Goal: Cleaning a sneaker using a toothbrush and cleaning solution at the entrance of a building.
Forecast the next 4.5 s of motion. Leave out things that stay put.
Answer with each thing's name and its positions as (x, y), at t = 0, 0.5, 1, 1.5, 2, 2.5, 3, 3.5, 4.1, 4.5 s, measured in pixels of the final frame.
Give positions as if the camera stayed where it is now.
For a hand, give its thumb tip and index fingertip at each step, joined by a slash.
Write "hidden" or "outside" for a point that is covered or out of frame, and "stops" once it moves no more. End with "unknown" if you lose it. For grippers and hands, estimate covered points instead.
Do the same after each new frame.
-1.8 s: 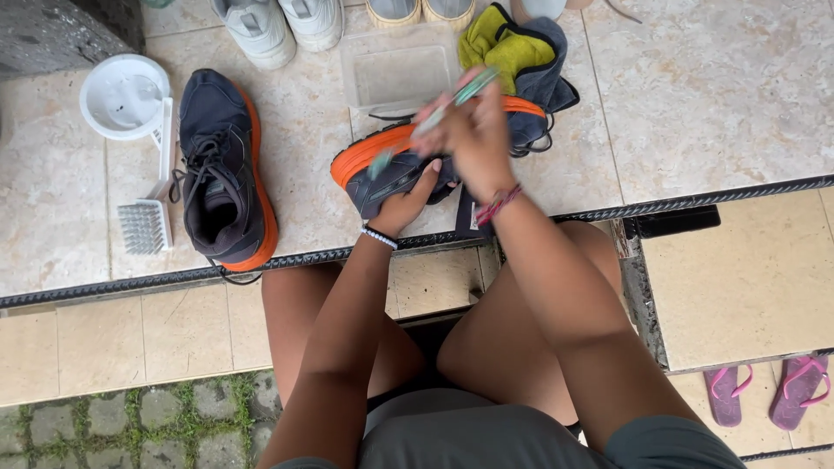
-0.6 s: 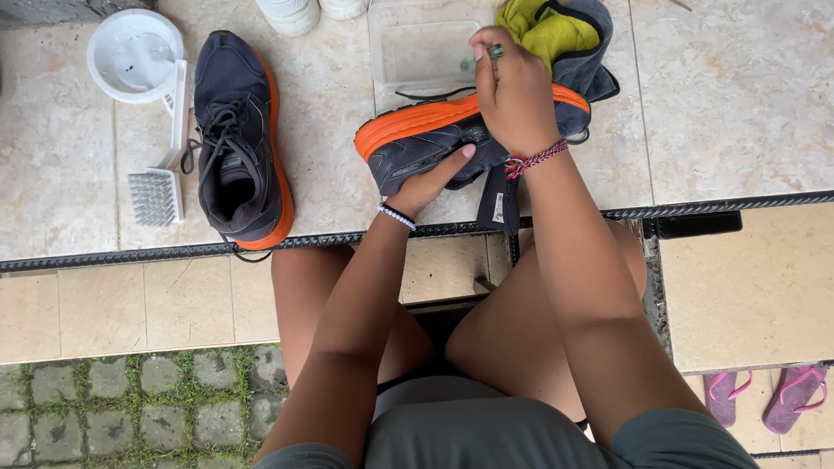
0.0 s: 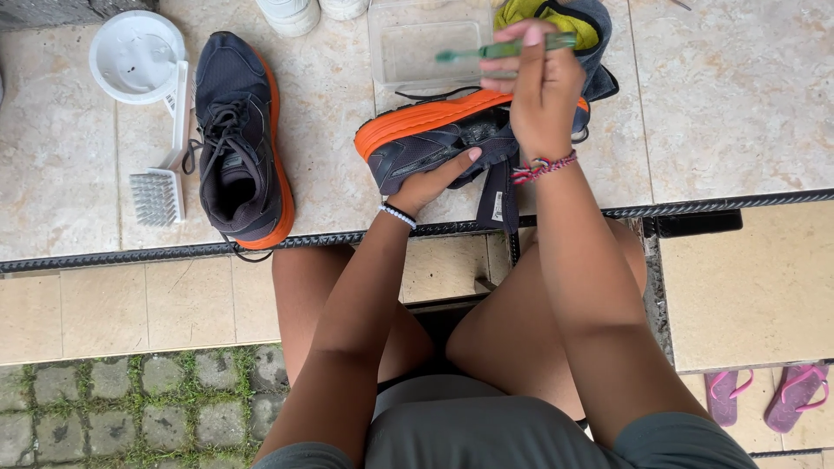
green toothbrush: (506, 50) (472, 126) (436, 141) (479, 98) (456, 126) (519, 69) (534, 67) (488, 111) (531, 90) (511, 109)
left hand: (478, 146)/(478, 129) (485, 162)/(483, 139) (481, 157)/(478, 170) (485, 156)/(487, 147) (486, 154)/(484, 156) (488, 155)/(482, 162) (442, 139)/(448, 133) (445, 133)/(455, 132) (446, 129)/(448, 119) (461, 136)/(452, 139)
right hand: (532, 35)/(506, 36) (501, 94)/(506, 85) (497, 76)/(496, 74) (504, 63)/(507, 67) (498, 76)/(494, 78) (544, 38)/(543, 38) (540, 51)/(558, 20) (505, 79)/(507, 58) (536, 66)/(554, 39) (520, 81)/(527, 73)

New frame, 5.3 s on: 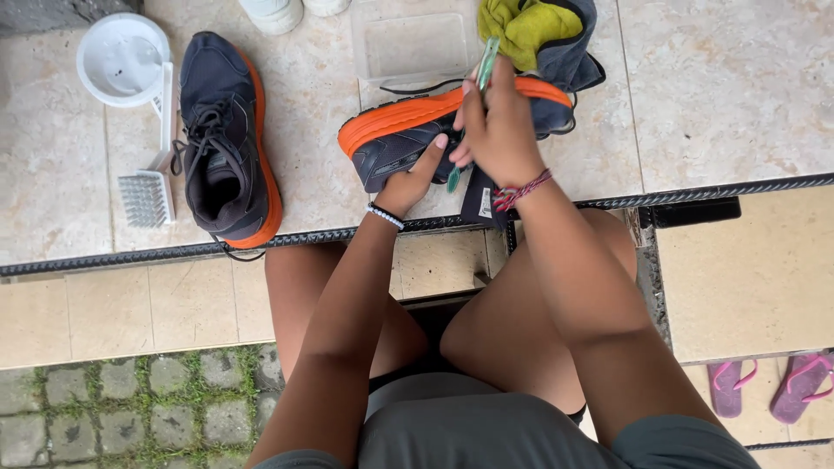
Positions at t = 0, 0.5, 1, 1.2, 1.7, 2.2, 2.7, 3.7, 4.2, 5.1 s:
green toothbrush: (473, 112) (491, 61) (456, 96) (481, 64) (473, 72) (456, 98) (510, 55) (499, 60) (466, 109) (509, 61)
left hand: (441, 133)/(431, 150) (433, 145)/(449, 149) (424, 125)/(439, 108) (425, 125)/(437, 107) (424, 128)/(434, 110) (440, 133)/(445, 130) (447, 143)/(451, 140) (439, 133)/(436, 134) (452, 152)/(445, 154) (444, 137)/(441, 141)
right hand: (475, 77)/(481, 76) (503, 24)/(503, 13) (466, 56)/(466, 37) (491, 29)/(491, 11) (482, 38)/(485, 36) (451, 71)/(457, 64) (502, 35)/(507, 24) (499, 21)/(501, 16) (461, 64)/(470, 45) (519, 23)/outside

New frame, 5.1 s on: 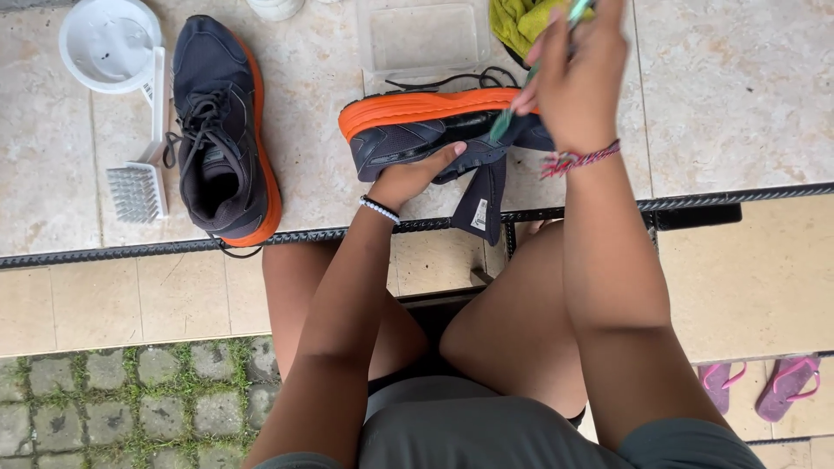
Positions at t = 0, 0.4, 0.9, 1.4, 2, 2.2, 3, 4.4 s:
green toothbrush: (538, 65) (537, 70) (499, 95) (552, 63) (533, 88) (491, 116) (474, 122) (477, 124)
left hand: (463, 141)/(456, 142) (464, 140)/(458, 138) (462, 142)/(468, 136) (464, 141)/(461, 136) (456, 129)/(439, 121) (445, 124)/(434, 118) (446, 126)/(440, 145) (459, 128)/(446, 124)
right hand: (552, 25)/outside (546, 35)/outside (497, 67)/(500, 67) (567, 20)/outside (536, 60)/(534, 56) (498, 81)/(497, 84) (481, 90)/(477, 89) (477, 97)/(476, 95)

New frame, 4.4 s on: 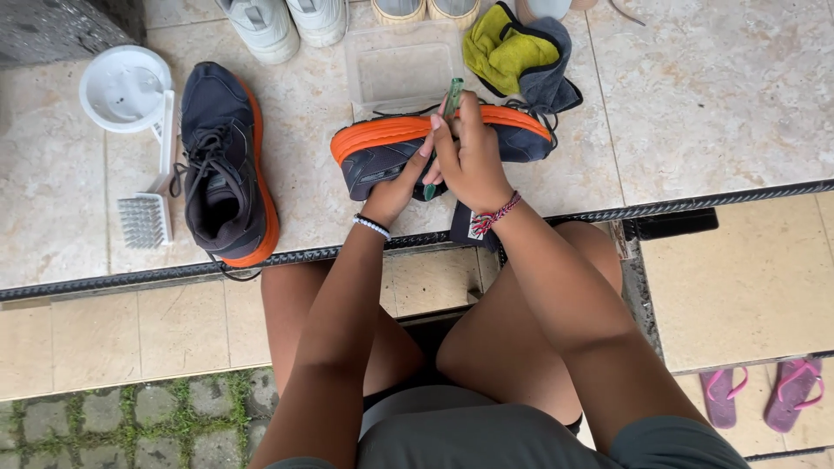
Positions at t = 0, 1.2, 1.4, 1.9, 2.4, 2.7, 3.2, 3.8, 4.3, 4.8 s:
green toothbrush: (443, 137) (443, 120) (473, 97) (454, 114) (476, 90) (456, 112) (485, 89) (445, 119) (489, 77) (446, 123)
left hand: (431, 144)/(422, 144) (420, 141)/(417, 139) (420, 140)/(415, 133) (421, 140)/(418, 125) (421, 138)/(417, 128) (437, 132)/(411, 133) (429, 151)/(404, 154) (416, 133)/(415, 157) (418, 134)/(413, 122) (420, 133)/(421, 138)
right hand: (441, 114)/(441, 113) (442, 94)/(440, 88) (476, 75)/(474, 72) (456, 84)/(456, 83) (479, 67)/(479, 72) (465, 90)/(461, 84) (489, 72)/(485, 62) (445, 97)/(450, 95) (484, 55)/(487, 57) (447, 87)/(451, 86)

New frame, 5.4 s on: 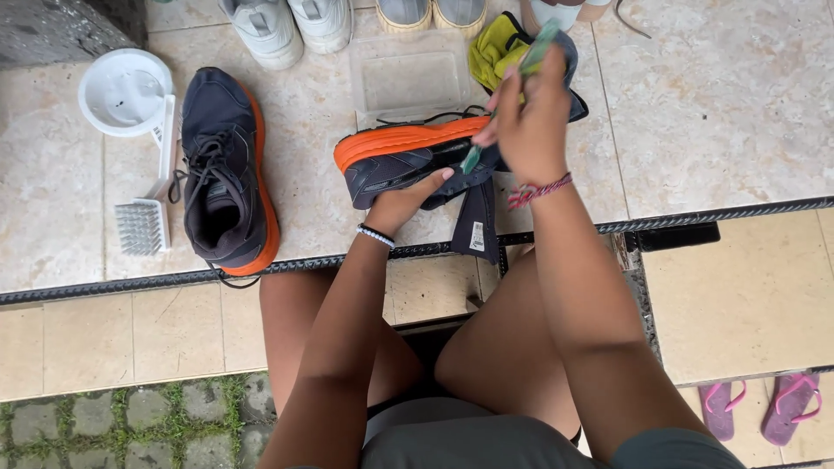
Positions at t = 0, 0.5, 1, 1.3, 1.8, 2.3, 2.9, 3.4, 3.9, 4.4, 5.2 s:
navy sneaker with orange sole: (447, 155) (446, 159) (447, 157) (446, 158) (448, 158) (454, 157) (468, 154) stops
green toothbrush: (508, 96) (475, 130) (521, 82) (499, 98) (458, 88) (462, 102) (400, 180) (418, 120) (415, 158) (422, 149) (454, 110)
left hand: (452, 171)/(442, 172) (449, 167)/(444, 168) (450, 167)/(440, 159) (448, 169)/(446, 170) (439, 168)/(430, 157) (453, 161)/(442, 166) (455, 166)/(449, 152) (443, 162)/(435, 152) (445, 160)/(431, 157) (458, 167)/(434, 174) (465, 165)/(451, 172)
right hand: (508, 78)/(514, 73) (471, 101)/(475, 98) (519, 63)/(522, 58) (505, 81)/(502, 80) (462, 78)/(459, 95) (503, 70)/(469, 88) (412, 151)/(401, 167) (429, 102)/(410, 125) (430, 119)/(413, 148) (422, 141)/(415, 146) (449, 105)/(472, 63)

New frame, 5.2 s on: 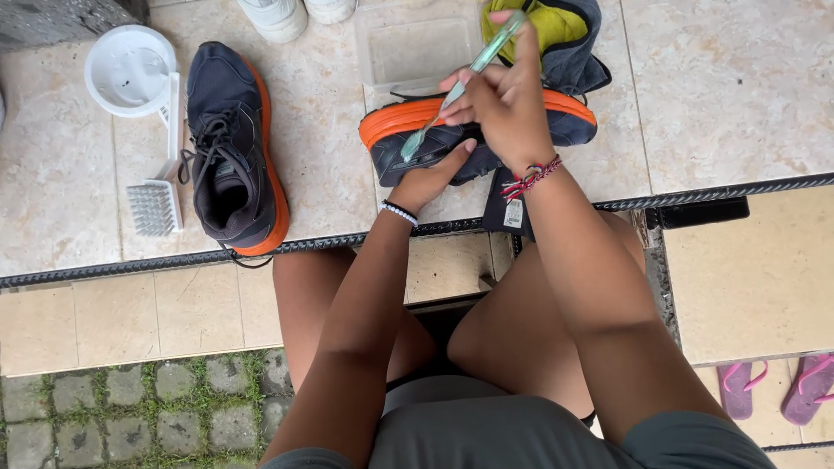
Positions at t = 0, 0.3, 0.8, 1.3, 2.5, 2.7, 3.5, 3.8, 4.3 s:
green toothbrush: (463, 86) (449, 102) (449, 96) (401, 150) (449, 102) (433, 134) (451, 120) (483, 89) (516, 71)
left hand: (475, 144)/(460, 152) (476, 144)/(464, 147) (469, 143)/(464, 145) (404, 138)/(395, 155) (460, 144)/(454, 147) (458, 147)/(458, 139) (475, 141)/(457, 134) (428, 142)/(452, 122) (430, 125)/(449, 117)
right hand: (458, 80)/(482, 34) (448, 92)/(464, 65) (456, 84)/(474, 64) (433, 78)/(447, 49) (443, 85)/(457, 57) (441, 108)/(452, 76) (453, 95)/(468, 74) (484, 67)/(499, 44) (530, 45)/(522, 31)

